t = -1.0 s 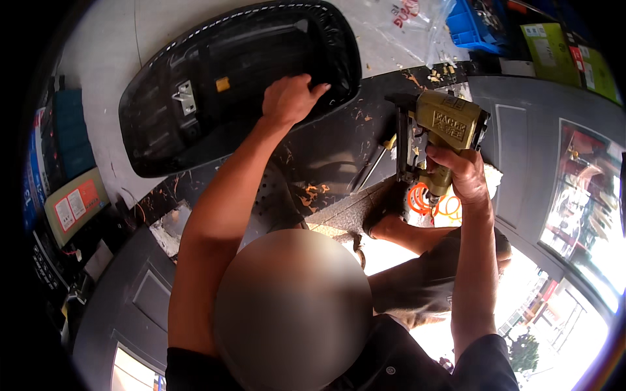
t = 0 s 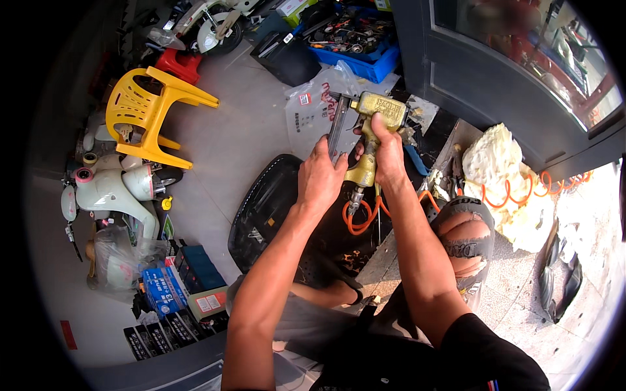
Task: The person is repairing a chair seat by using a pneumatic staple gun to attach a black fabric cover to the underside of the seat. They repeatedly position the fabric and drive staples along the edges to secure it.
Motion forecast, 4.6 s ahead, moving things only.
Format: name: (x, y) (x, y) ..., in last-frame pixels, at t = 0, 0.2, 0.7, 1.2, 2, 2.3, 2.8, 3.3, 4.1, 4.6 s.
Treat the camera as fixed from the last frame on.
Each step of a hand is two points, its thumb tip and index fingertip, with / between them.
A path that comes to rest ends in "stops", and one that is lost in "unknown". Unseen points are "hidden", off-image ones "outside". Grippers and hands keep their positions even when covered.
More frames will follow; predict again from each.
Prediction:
gold pneumatic staple gun: (366, 135) (368, 134) (357, 144) (376, 166) (335, 179) (357, 192) (362, 192) (361, 190) (331, 145) (280, 152)
yellow and black screwdriver: hidden hidden hidden hidden (390, 165) (345, 125) (344, 146) (376, 157) (380, 156) (374, 130)
orange coiled air hose: (484, 195) (490, 195) (489, 198) (477, 197) (438, 208) (446, 220) (461, 203) (461, 203) (466, 176) (452, 158)
left hand: (343, 156)/(329, 141) (342, 159)/(322, 159) (332, 149)/(318, 173) (360, 155)/(363, 164) (340, 177)/(348, 181) (362, 181)/(361, 182) (365, 179)/(365, 185) (343, 179)/(339, 182) (319, 153)/(313, 150) (269, 134)/(258, 118)
right hand: (374, 116)/(363, 123) (373, 115)/(361, 125) (384, 119)/(350, 137) (378, 145)/(368, 164) (381, 168)/(392, 159) (342, 134)/(345, 127) (341, 160)/(338, 150) (370, 167)/(375, 157) (376, 165)/(375, 151) (381, 131)/(363, 113)

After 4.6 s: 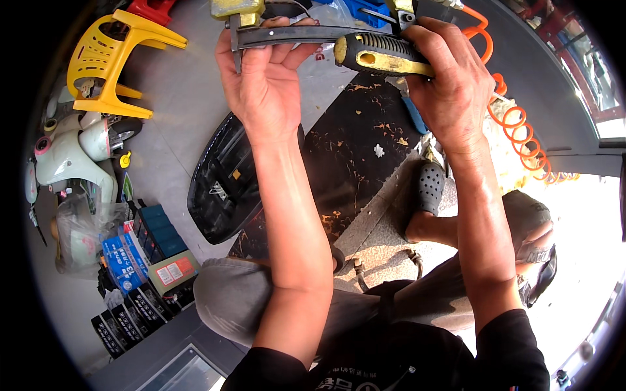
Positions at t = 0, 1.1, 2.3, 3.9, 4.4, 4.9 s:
gold pneumatic staple gun: (298, 24) (369, 127) hidden (378, 118) (385, 108) (378, 114)
yellow and black screwdriver: (411, 59) (403, 122) (344, 89) (356, 101) (286, 127) (246, 179)
metal combination pliers: (456, 136) (456, 136) (456, 136) (393, 84) (450, 109) (450, 109)
orange coiled air hose: (511, 119) (484, 166) (492, 153) (492, 153) (492, 153) (493, 147)
left hand: (253, 39)/(238, 23) (347, 126)/(332, 125) (345, 118)/(342, 110) (350, 112)/(348, 111) (343, 112)/(342, 117) (304, 137)/(310, 134)
right hand: (416, 63)/(407, 30) (397, 130)/(404, 123) (353, 108)/(355, 92) (428, 125)/(394, 71) (419, 128)/(418, 107) (386, 145)/(385, 143)

